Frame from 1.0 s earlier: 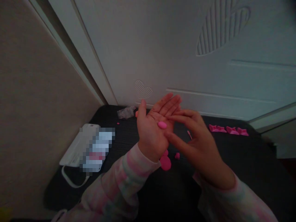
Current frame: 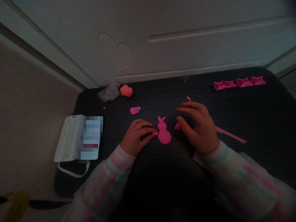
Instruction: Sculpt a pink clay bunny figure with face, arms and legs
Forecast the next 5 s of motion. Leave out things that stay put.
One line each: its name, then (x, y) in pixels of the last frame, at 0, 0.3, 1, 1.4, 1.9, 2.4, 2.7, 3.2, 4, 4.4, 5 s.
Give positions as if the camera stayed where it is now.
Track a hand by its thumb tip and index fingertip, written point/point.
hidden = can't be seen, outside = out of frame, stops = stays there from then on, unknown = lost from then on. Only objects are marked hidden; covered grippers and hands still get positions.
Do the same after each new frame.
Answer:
pink clay bunny figure: (164, 133) (164, 133) (164, 133) (164, 133) (164, 133) (163, 132) (163, 132) (163, 132) (162, 131) (161, 131) (170, 134)
small oval pink clay piece: (155, 133) (155, 133) (155, 134) (155, 134) (156, 135) (156, 135) (155, 135) (156, 134) (156, 134) (154, 132) (161, 136)
left hand: (154, 136)/(157, 132) (154, 135)/(156, 130) (155, 137)/(155, 133) (156, 137)/(155, 133) (157, 138)/(156, 133) (157, 138)/(156, 134) (156, 138)/(156, 132) (156, 137)/(156, 133) (156, 137)/(156, 133) (156, 136)/(156, 130) (161, 143)/(161, 134)
right hand: (179, 120)/(176, 111) (183, 115)/(181, 108) (183, 116)/(179, 110) (171, 132)/(169, 125) (165, 143)/(166, 136) (165, 142)/(165, 136) (164, 145)/(162, 135) (165, 146)/(160, 138) (168, 148)/(162, 137) (172, 137)/(172, 131) (166, 140)/(165, 137)

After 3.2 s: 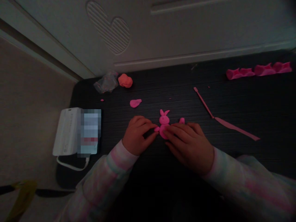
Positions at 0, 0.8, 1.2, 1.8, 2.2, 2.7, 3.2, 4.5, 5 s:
pink clay bunny figure: (165, 127) (165, 126) (164, 126) (174, 129) (172, 130) stops
small oval pink clay piece: (157, 129) (157, 129) (156, 127) (163, 132) (163, 134) (163, 135) (161, 135) stops
left hand: (158, 132)/(158, 127) (158, 132)/(158, 127) (158, 132)/(158, 125) (164, 139)/(163, 130) (165, 138)/(165, 133) (166, 139)/(165, 134) (166, 139)/(165, 136) (165, 140)/(164, 133) (164, 140)/(163, 134)
right hand: (168, 142)/(162, 133) (171, 144)/(164, 132) (176, 133)/(176, 126) (169, 136)/(168, 133) (170, 137)/(171, 135) (168, 139)/(169, 135) (167, 139)/(168, 137) (166, 140)/(164, 133) (169, 138)/(167, 131)

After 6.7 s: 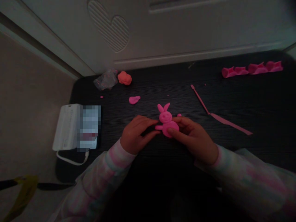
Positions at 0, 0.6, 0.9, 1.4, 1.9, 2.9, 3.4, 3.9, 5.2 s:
pink clay bunny figure: (168, 123) (167, 126) (168, 126) (165, 128) (168, 126) (174, 151) (172, 149) (171, 145) (170, 125)
small oval pink clay piece: (159, 128) (157, 128) (158, 130) (155, 130) (158, 128) (164, 142) (161, 141) (162, 138) (160, 129)
left hand: (160, 133)/(160, 125) (160, 133)/(161, 127) (161, 135)/(162, 128) (163, 135)/(163, 130) (161, 132)/(160, 128) (161, 146)/(163, 141) (164, 145)/(164, 138) (163, 143)/(163, 137) (164, 139)/(161, 125)
right hand: (166, 131)/(164, 124) (165, 135)/(164, 126) (163, 134)/(162, 128) (164, 136)/(161, 131) (164, 134)/(163, 127) (178, 148)/(170, 145) (174, 147)/(167, 143) (173, 143)/(167, 140) (167, 130)/(165, 126)

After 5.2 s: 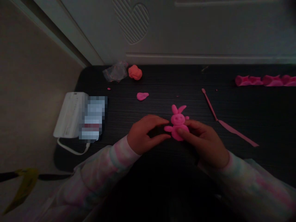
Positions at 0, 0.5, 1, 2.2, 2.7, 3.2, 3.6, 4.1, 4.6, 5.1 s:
pink clay bunny figure: (179, 126) (178, 128) (177, 128) (178, 127) (180, 126) (179, 126) (174, 124) (167, 123) stops
small oval pink clay piece: (168, 129) (166, 131) (166, 132) (167, 131) (168, 128) (169, 129) (163, 125) (158, 123) hidden hidden
left hand: (170, 139)/(170, 124) (170, 136)/(171, 130) (169, 136)/(170, 130) (169, 135)/(169, 128) (167, 131)/(168, 125) (166, 125)/(170, 128) (167, 130)/(168, 125) (160, 127)/(161, 122) (164, 137)/(170, 132) (165, 138)/(169, 131)
right hand: (176, 130)/(173, 127) (174, 132)/(170, 129) (174, 132)/(170, 129) (174, 131)/(170, 128) (177, 128)/(172, 127) (176, 130)/(173, 127) (171, 131)/(168, 122) (191, 121)/(188, 113) (182, 124)/(186, 123) (183, 123)/(183, 114)

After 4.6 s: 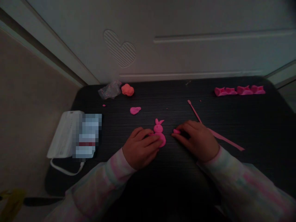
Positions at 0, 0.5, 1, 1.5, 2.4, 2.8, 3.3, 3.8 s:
pink clay bunny figure: (160, 135) (160, 135) (153, 127) (150, 111) (159, 128) (158, 134) stops
small oval pink clay piece: hidden hidden hidden (148, 117) hidden hidden (149, 128) (149, 128)
small pink clay lump: (176, 132) (176, 132) (176, 133) (177, 134) (180, 129) (182, 123) (183, 116) (185, 109)
left hand: (157, 149)/(163, 143) (159, 150)/(161, 143) (147, 132)/(149, 127) (136, 112)/(143, 106) (162, 142)/(164, 136) (156, 132)/(160, 126) (138, 123)/(144, 119) (135, 116)/(132, 109)
right hand: (173, 135)/(177, 133) (174, 134)/(174, 125) (177, 129)/(175, 124) (171, 138)/(169, 129) (177, 128)/(177, 126) (174, 115)/(173, 108) (182, 110)/(182, 102) (182, 109)/(183, 102)

